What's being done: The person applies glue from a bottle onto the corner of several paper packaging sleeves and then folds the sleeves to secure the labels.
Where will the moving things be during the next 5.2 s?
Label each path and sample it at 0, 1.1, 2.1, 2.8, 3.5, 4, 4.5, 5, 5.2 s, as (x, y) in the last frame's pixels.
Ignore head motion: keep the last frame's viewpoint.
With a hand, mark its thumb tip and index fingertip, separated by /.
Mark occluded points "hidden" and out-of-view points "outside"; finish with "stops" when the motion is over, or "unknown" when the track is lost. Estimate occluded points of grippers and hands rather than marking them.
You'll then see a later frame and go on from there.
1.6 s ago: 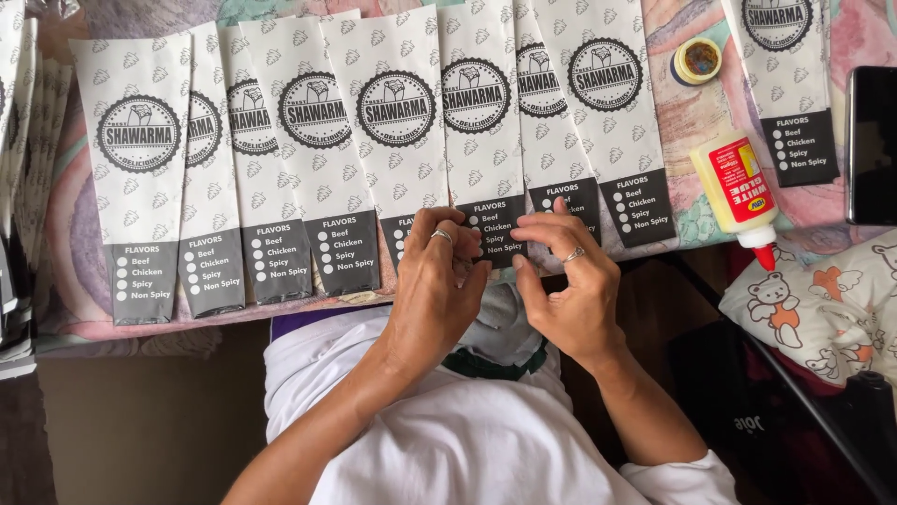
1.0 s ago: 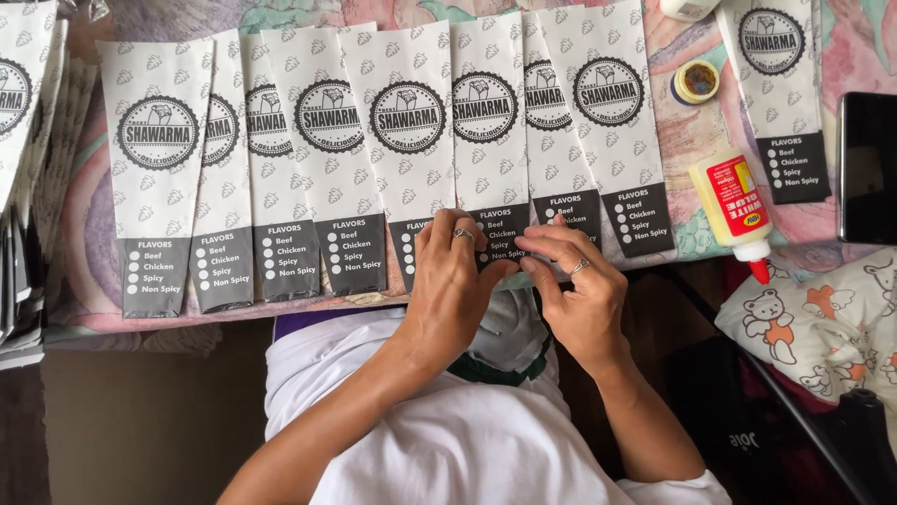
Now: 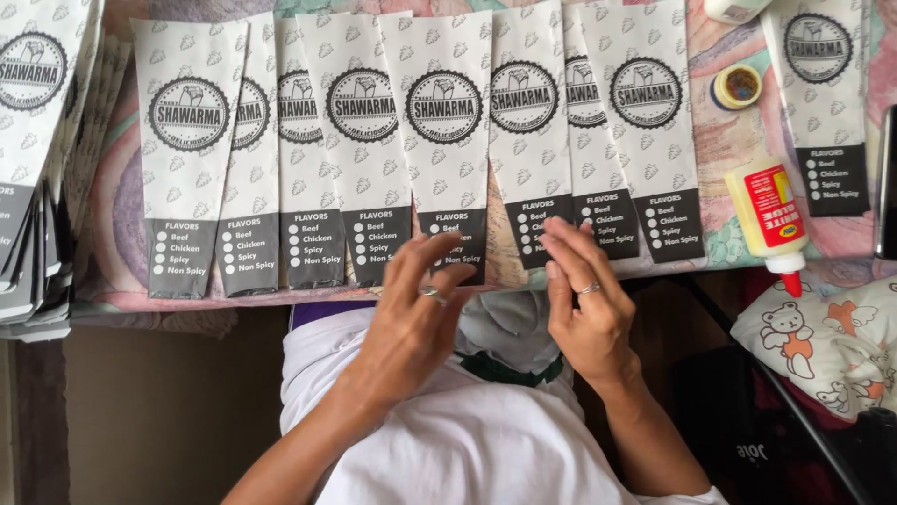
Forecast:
white and black shawarma paper sleeve: (530, 135) (515, 151) stops
white and black shawarma paper sleeve: (367, 149) (367, 149) (367, 149) (367, 149) (394, 149) (385, 159) (383, 160) (376, 162) (375, 165)
left hand: (470, 283)/(474, 268) (440, 279)/(436, 291) (463, 270)/(435, 267) (426, 270)/(439, 252) (409, 294)/(391, 252) (387, 291)/(390, 285) (390, 277)/(387, 284) (385, 278)/(377, 269) (373, 273)/(377, 262)
right hand: (551, 256)/(538, 236) (475, 271)/(481, 280) (473, 268)/(481, 272) (471, 267)/(475, 260) (434, 286)/(419, 275) (416, 286)/(417, 283) (413, 275)/(427, 285) (414, 270)/(414, 262) (417, 273)/(414, 264)

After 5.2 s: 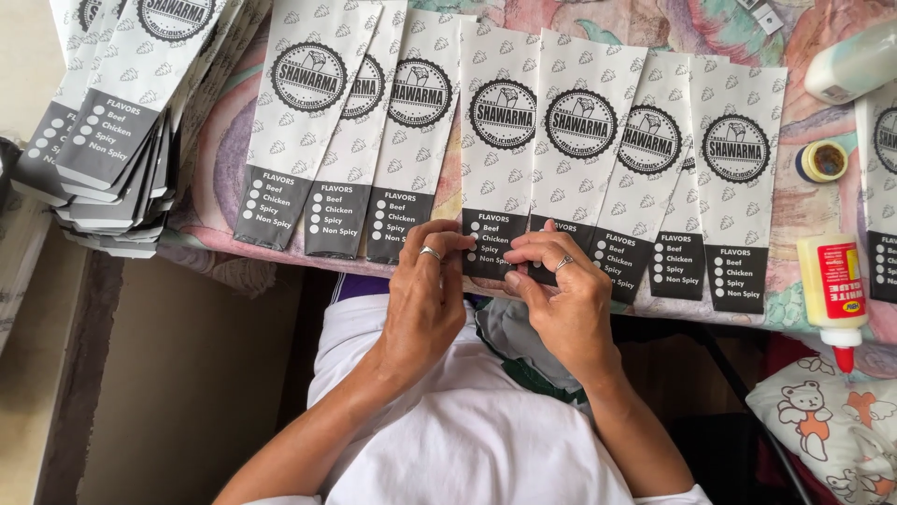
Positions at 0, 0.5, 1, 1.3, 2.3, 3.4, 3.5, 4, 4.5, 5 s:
white and black shawarma paper sleeve: (415, 137) (415, 137) (415, 137) (424, 137) (445, 146) (445, 144) (445, 144) (451, 144) (453, 146) (459, 143)
white and black shawarma paper sleeve: (356, 132) (356, 132) (356, 132) (356, 132) (356, 132) (356, 132) (356, 132) (356, 132) (356, 132) (382, 129)
left hand: (459, 258)/(469, 248) (481, 259)/(472, 246) (462, 254)/(473, 243) (489, 254)/(449, 203) (409, 270)/(417, 265) (429, 250)/(404, 243) (424, 251)/(406, 241) (423, 246)/(413, 236) (408, 245)/(415, 239) (439, 236)/(406, 194)
right hand: (503, 267)/(506, 258) (490, 263)/(502, 255) (501, 269)/(501, 256) (508, 270)/(501, 247) (448, 272)/(452, 271) (449, 257)/(467, 259) (450, 258)/(466, 260) (455, 256)/(462, 252) (456, 261)/(461, 254) (446, 256)/(449, 240)

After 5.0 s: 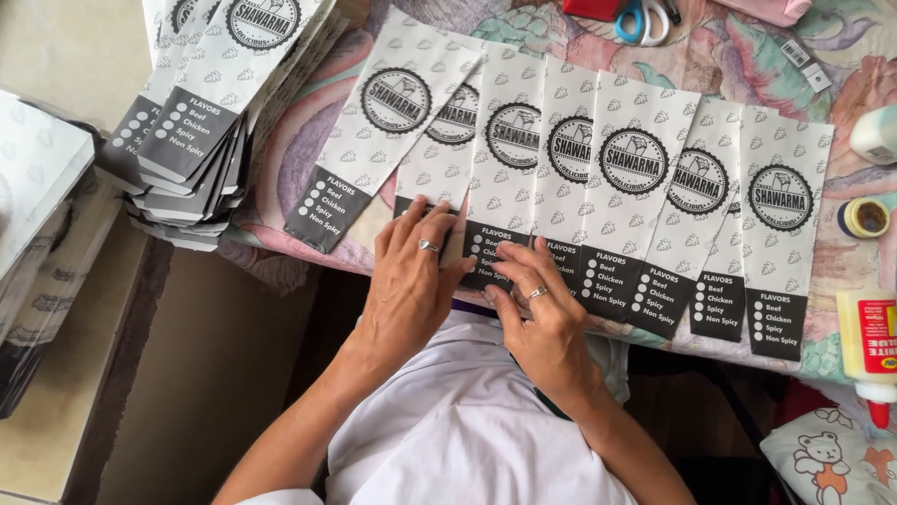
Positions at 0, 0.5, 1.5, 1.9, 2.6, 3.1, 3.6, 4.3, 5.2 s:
left hand: (482, 261)/(455, 217) (404, 277)/(407, 251) (398, 261)/(396, 262) (406, 256)/(392, 262) (410, 256)/(394, 242) (437, 266)/(398, 227) (411, 255)/(387, 223) (412, 249)/(373, 199) (341, 257)/(344, 241)
right hand: (486, 281)/(492, 267) (428, 281)/(432, 265) (434, 269)/(440, 272) (432, 260)/(443, 276) (427, 262)/(438, 263) (435, 269)/(442, 267) (420, 265)/(442, 267) (433, 273)/(429, 258) (368, 268)/(373, 259)

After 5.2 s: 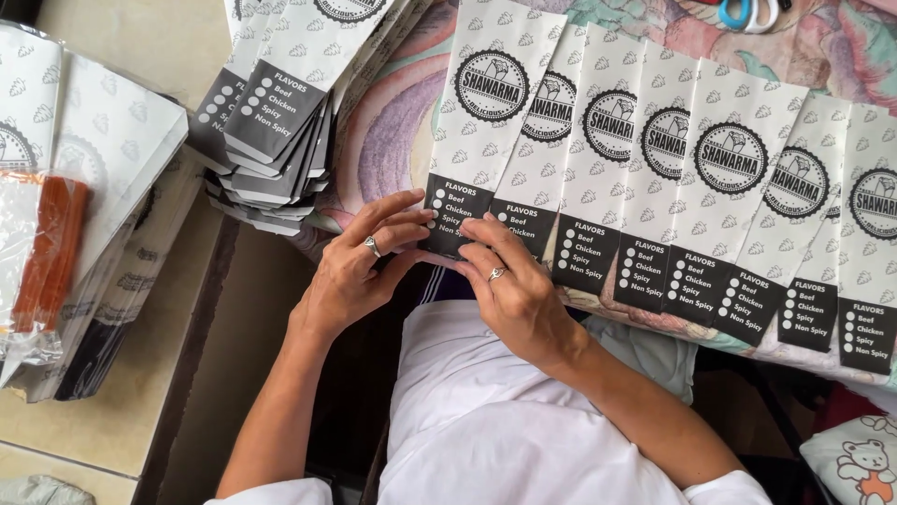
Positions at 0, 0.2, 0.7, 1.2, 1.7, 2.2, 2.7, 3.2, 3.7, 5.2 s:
left hand: (424, 245)/(432, 229) (424, 243)/(427, 247) (432, 234)/(417, 235) (425, 240)/(415, 217) (426, 225)/(391, 193) (416, 215)/(400, 192) (426, 221)/(386, 186) (465, 237)/(399, 181) (430, 219)/(389, 184) (600, 365)/(596, 353)
right hand: (454, 259)/(459, 249) (457, 256)/(463, 255) (452, 237)/(468, 253) (459, 248)/(461, 238) (459, 247)/(461, 239) (465, 243)/(463, 236) (452, 234)/(461, 234) (459, 249)/(461, 236) (445, 242)/(460, 232) (644, 385)/(639, 368)

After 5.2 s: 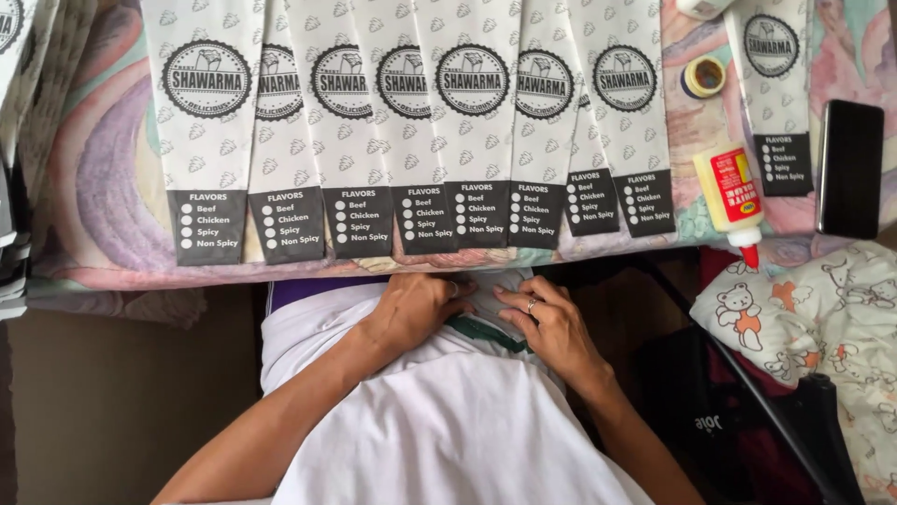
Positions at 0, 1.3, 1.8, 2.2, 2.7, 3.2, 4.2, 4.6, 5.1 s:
left hand: (467, 308)/(463, 299) (455, 305)/(454, 296) (455, 294)/(450, 295) (451, 303)/(452, 295) (462, 298)/(444, 298) (463, 294)/(440, 301) (458, 285)/(441, 293) (465, 306)/(455, 280) (453, 295)/(454, 294)
right hand: (501, 310)/(494, 297) (501, 304)/(501, 291) (507, 292)/(513, 298) (513, 288)/(515, 300) (518, 285)/(517, 299) (522, 280)/(517, 296) (518, 280)/(527, 296) (520, 281)/(527, 299) (522, 282)/(532, 303)

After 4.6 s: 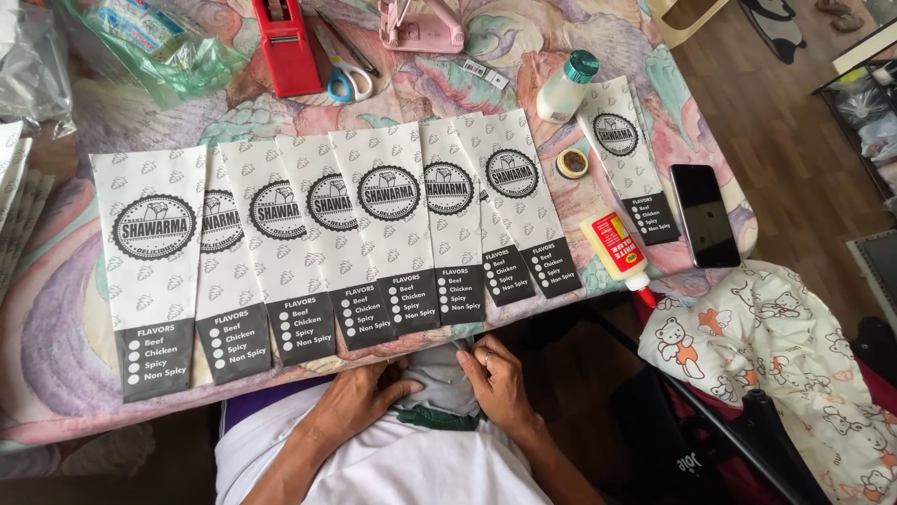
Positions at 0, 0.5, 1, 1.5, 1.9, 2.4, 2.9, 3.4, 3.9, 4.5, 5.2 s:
white and black shawarma paper sleeve: (453, 220) (453, 220) (453, 220) (453, 220) (453, 220) (453, 220) (453, 220) (453, 220) (447, 219) (448, 217) (432, 217)
left hand: (415, 391)/(403, 367) (402, 382)/(403, 381) (396, 382)/(405, 377) (401, 378)/(395, 384) (400, 371)/(404, 355) (402, 372)/(404, 360) (415, 386)/(401, 397) (431, 360)/(412, 356) (440, 303)/(445, 302) (448, 317)/(450, 301) (411, 323)/(403, 315)
right hand: (461, 356)/(471, 372) (463, 357)/(476, 375) (464, 356)/(475, 374) (465, 355)/(474, 372) (466, 354)/(476, 372) (467, 354)/(476, 371) (465, 356)/(471, 355) (463, 314)/(459, 307) (455, 309)/(452, 300) (469, 304)/(460, 295) (414, 321)/(412, 307)

